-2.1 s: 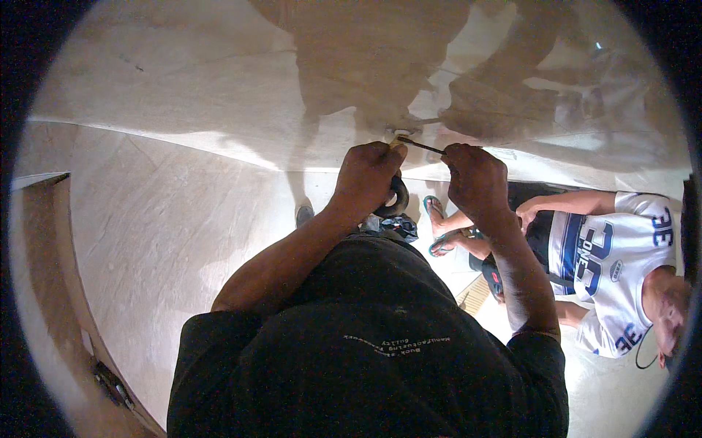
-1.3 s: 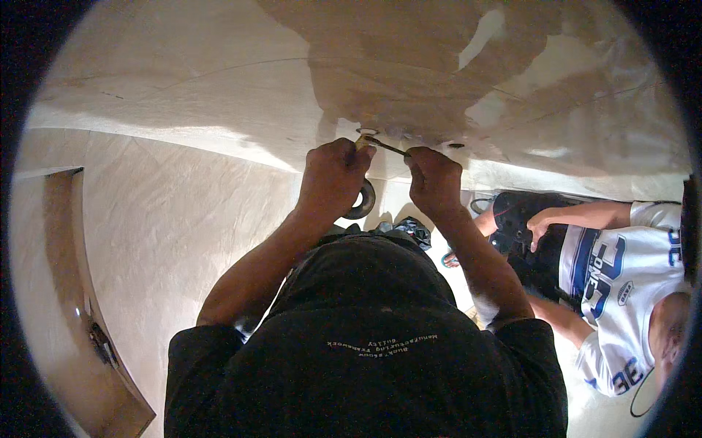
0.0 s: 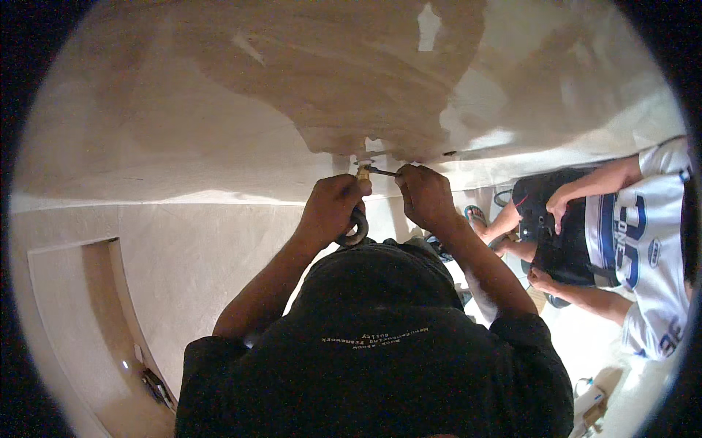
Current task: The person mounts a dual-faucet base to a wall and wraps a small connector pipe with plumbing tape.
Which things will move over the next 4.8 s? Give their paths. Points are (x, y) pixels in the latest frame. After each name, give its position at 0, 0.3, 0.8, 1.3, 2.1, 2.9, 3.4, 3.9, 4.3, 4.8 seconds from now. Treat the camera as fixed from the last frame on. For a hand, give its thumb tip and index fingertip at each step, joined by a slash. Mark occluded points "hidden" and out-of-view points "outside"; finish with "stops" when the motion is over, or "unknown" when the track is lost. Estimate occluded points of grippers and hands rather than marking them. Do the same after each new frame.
open-end wrench: (391, 174) (391, 170) (377, 168) (425, 174) hidden (358, 166) (359, 164) (359, 161) (365, 161) (353, 169)
black tape roll: (354, 229) (363, 226) (366, 223) (362, 233) (388, 207) (390, 204) (394, 205) (393, 197) (388, 205) (396, 200)
brass pipe connector: (364, 173) (366, 169) (366, 164) (378, 167) hidden (388, 163) stops
left hand: (367, 186)/(365, 199) (371, 180)/(360, 193) (374, 175)/(357, 184) (372, 199)/(384, 207) (369, 172)/(378, 172) (380, 167)/(402, 165) (378, 161)/(401, 170) (382, 173)/(399, 168) (370, 162)/(395, 169) (374, 156)/(387, 165)
right hand: (406, 182)/(406, 179) (399, 179)/(399, 177) (375, 175)/(371, 167) (441, 186)/(440, 181) (330, 176)/(328, 164) (370, 166)/(368, 154) (341, 168)/(338, 158) (372, 153)/(367, 145) (376, 150)/(370, 145) (365, 160)/(363, 160)

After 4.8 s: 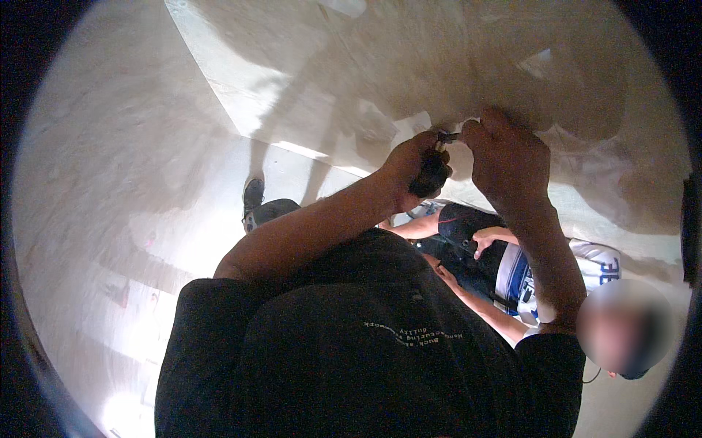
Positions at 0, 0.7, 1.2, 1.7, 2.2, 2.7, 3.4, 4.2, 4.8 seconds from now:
open-end wrench: (454, 137) (471, 149) (476, 157) (462, 154) (455, 151) (446, 152) (420, 137) (403, 146) (412, 147)
black tape roll: (430, 177) (428, 180) (410, 187) (419, 202) (419, 199) (417, 198) (404, 187) (382, 189) (369, 179)
brass pipe connector: (440, 143) (443, 144) (445, 147) (446, 146) (438, 137) (439, 141) (435, 138) (432, 152) (410, 144)
left hand: (436, 131)/(444, 146) (441, 140)/(438, 151) (433, 145)/(430, 158) (447, 152)/(444, 168) (438, 148)/(435, 166) (432, 159)/(423, 160) (420, 152)/(406, 144) (413, 152)/(401, 162) (406, 169)/(386, 157)
right hand: (477, 141)/(474, 139) (486, 161)/(482, 156) (494, 171)/(493, 165) (477, 174)/(481, 173) (467, 174)/(468, 166) (456, 171)/(452, 165) (421, 145)/(416, 146) (407, 154)/(409, 150) (407, 151)/(409, 152)

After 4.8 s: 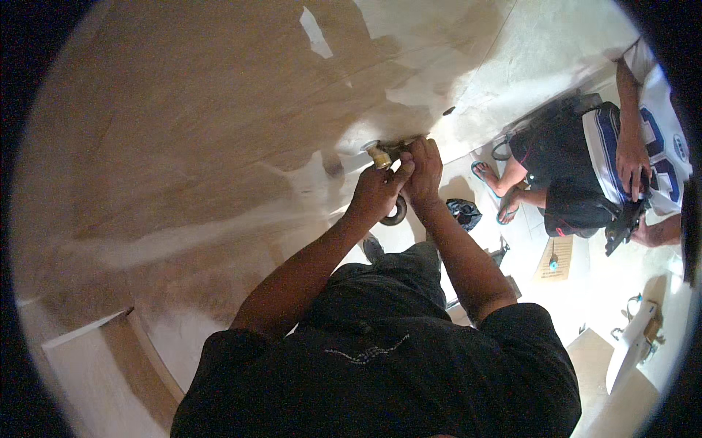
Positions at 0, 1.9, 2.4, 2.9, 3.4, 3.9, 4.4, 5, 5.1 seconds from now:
open-end wrench: (400, 147) (367, 180) (440, 155) (398, 142) (393, 141) (397, 141) (417, 131) stops
black tape roll: (393, 210) (291, 253) (365, 218) (395, 203) (396, 203) (409, 208) (418, 196) (416, 189) (415, 184)
brass pipe connector: (380, 157) (377, 156) (377, 156) (381, 155) (382, 155) (380, 155) (389, 144) (391, 137) (393, 133)
left hand: (412, 173)/(396, 174) (319, 230)/(322, 225) (362, 173)/(376, 167) (385, 159)/(399, 159) (386, 157)/(406, 161) (387, 153)/(406, 167) (399, 147)/(410, 161) (401, 144)/(396, 160) (400, 147)/(399, 146)
right hand: (400, 155)/(403, 153) (376, 184)/(363, 195) (454, 181)/(450, 173) (429, 147)/(427, 137) (418, 144)/(423, 138) (422, 141)/(421, 133) (439, 134)/(442, 127) (431, 132)/(435, 130) (432, 129)/(431, 129)

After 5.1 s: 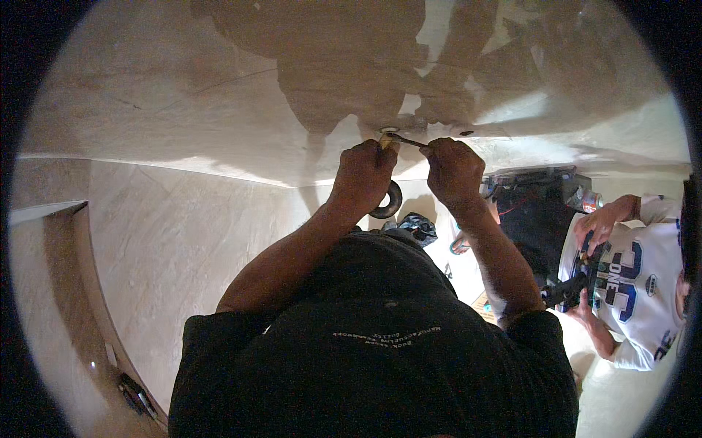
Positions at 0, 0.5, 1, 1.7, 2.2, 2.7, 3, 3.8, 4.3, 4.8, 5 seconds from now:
open-end wrench: (415, 143) (412, 143) (414, 133) (383, 125) (370, 118) (370, 135) (396, 152) (397, 165) (390, 164) (426, 186) (465, 201)
black tape roll: (386, 199) (390, 196) (384, 186) (353, 175) (347, 171) (348, 195) (367, 212) (380, 227) (386, 233) (379, 233) (391, 234)
brass pipe connector: (387, 140) (395, 136) (395, 128) (374, 115) (371, 119) (375, 141) (389, 159) (394, 173) (397, 173) (415, 179) (415, 179)
left hand: (388, 156)/(387, 153) (402, 146)/(384, 153) (403, 142)/(389, 156) (362, 141)/(366, 138) (364, 120)/(363, 137) (374, 150)/(372, 150) (382, 159)/(386, 168) (389, 171)/(383, 189) (393, 178)/(378, 179) (409, 201)/(396, 206) (401, 198)/(403, 208)
right hand: (429, 152)/(428, 151) (422, 150)/(422, 149) (428, 144)/(424, 134) (401, 142)/(403, 140) (382, 132)/(388, 134) (393, 151)/(390, 147) (405, 161)/(413, 161) (399, 169)/(404, 174) (386, 169)/(381, 174) (429, 194)/(423, 191) (475, 223)/(472, 214)

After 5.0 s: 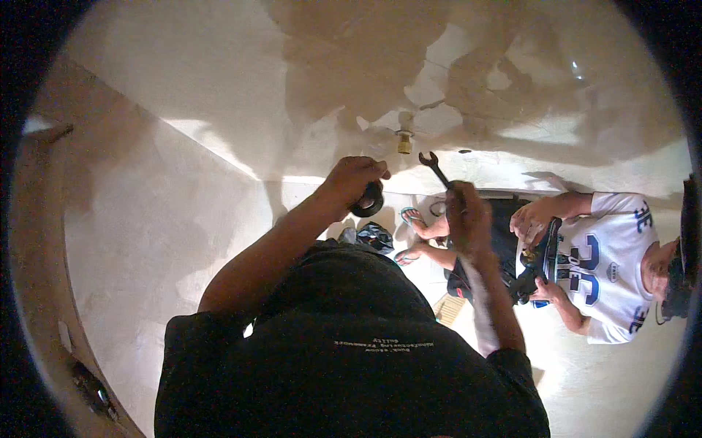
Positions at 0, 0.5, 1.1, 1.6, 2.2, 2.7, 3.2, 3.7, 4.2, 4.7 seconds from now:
open-end wrench: (440, 174) (419, 132) hidden hidden hidden (408, 135) (425, 137) (431, 145) (422, 151) (424, 149)
black tape roll: (367, 200) (388, 186) (390, 178) (400, 185) (403, 189) (406, 185) (404, 189) (396, 191) (396, 191) (389, 194)
brass pipe connector: (405, 142) (405, 142) hidden hidden (401, 140) (397, 139) (393, 138) (389, 138) (386, 140) (397, 141)
left hand: (383, 165)/(381, 179) (390, 151)/(396, 157) (398, 146)/(402, 155) (406, 141)/(418, 150) (394, 134)/(406, 142) (399, 135)/(409, 147) (403, 137)/(411, 155) (396, 134)/(398, 157) (407, 137)/(395, 163) (415, 153)/(401, 165)
right hand: (448, 194)/(445, 187) (446, 131)/(442, 125) (388, 135)/(389, 129) (398, 135)/(396, 122) (409, 131)/(410, 124) (414, 130)/(418, 123) (439, 137)/(441, 130) (447, 143)/(453, 142) (450, 156)/(445, 154) (449, 160)/(447, 158)

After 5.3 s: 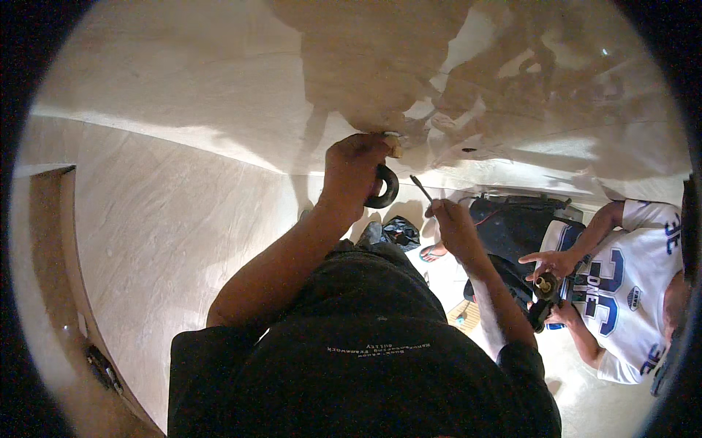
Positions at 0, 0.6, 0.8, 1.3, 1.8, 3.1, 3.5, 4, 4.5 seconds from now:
open-end wrench: (424, 192) (425, 145) (423, 145) (433, 139) (421, 167) (406, 126) (393, 134) (427, 101) (427, 81)
black tape roll: (381, 187) (379, 197) (386, 203) (404, 189) (380, 177) (372, 180) (369, 163) (372, 111) (384, 100)
brass pipe connector: (394, 147) (392, 147) (392, 145) (413, 133) (408, 123) (384, 122) (386, 111) (386, 111) hidden
left hand: (388, 144)/(389, 151) (387, 154)/(388, 157) (400, 158)/(405, 167) (420, 140)/(416, 154) (393, 131)/(395, 142) (404, 152)/(396, 142) (400, 146)/(388, 143) (395, 99)/(392, 100) (408, 83)/(412, 90)
right hand: (431, 209)/(434, 210) (450, 160)/(452, 155) (447, 159)/(448, 154) (451, 154)/(449, 147) (430, 179)/(433, 180) (420, 135)/(422, 127) (400, 146)/(399, 142) (430, 111)/(428, 108) (443, 94)/(442, 88)

